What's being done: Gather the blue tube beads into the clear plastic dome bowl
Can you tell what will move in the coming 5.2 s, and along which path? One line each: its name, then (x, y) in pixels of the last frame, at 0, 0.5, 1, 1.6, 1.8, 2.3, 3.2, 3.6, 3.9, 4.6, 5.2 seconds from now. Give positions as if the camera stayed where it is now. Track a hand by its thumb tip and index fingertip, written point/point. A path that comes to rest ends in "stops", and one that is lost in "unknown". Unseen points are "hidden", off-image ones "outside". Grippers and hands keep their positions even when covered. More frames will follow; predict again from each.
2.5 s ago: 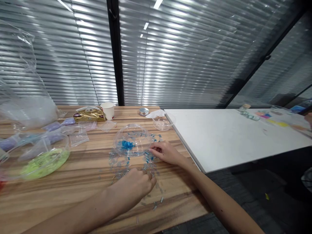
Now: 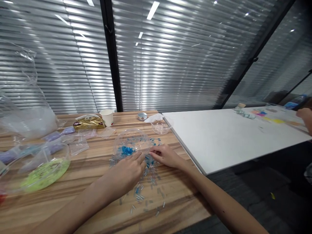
pinch of blue tube beads: (146, 161) (147, 163) (147, 163) (149, 167) (150, 169) (151, 167) (130, 148) (129, 149) (130, 148) (130, 148) (133, 145)
left hand: (140, 169)/(144, 168) (141, 171)/(146, 170) (141, 175)/(146, 173) (144, 177)/(148, 179) (145, 179)/(151, 180) (146, 175)/(146, 182) (128, 148)/(127, 151) (128, 149)/(125, 152) (129, 148)/(127, 152) (127, 145)/(128, 151) (125, 142)/(129, 148)

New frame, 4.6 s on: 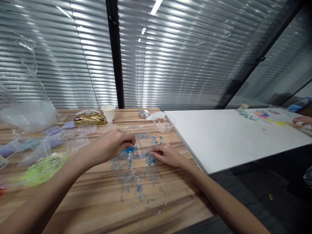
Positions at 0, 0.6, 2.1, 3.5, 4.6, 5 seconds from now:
pinch of blue tube beads: (133, 146) (136, 143) (139, 147) (144, 153) stops
left hand: (130, 143)/(131, 148) (127, 140)/(132, 146) (135, 147)/(137, 151) (142, 153)/(141, 159) (144, 155)/(141, 161) (143, 156)/(141, 160)

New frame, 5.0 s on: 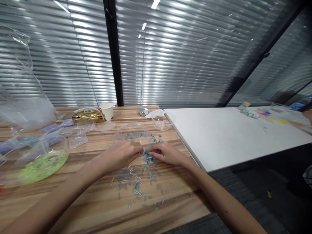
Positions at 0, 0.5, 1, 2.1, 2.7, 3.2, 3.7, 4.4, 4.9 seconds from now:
pinch of blue tube beads: (143, 153) (143, 153) (144, 154) (144, 155) (145, 156) stops
left hand: (141, 154)/(138, 158) (140, 153)/(138, 158) (141, 156)/(139, 160) (141, 156)/(138, 161) stops

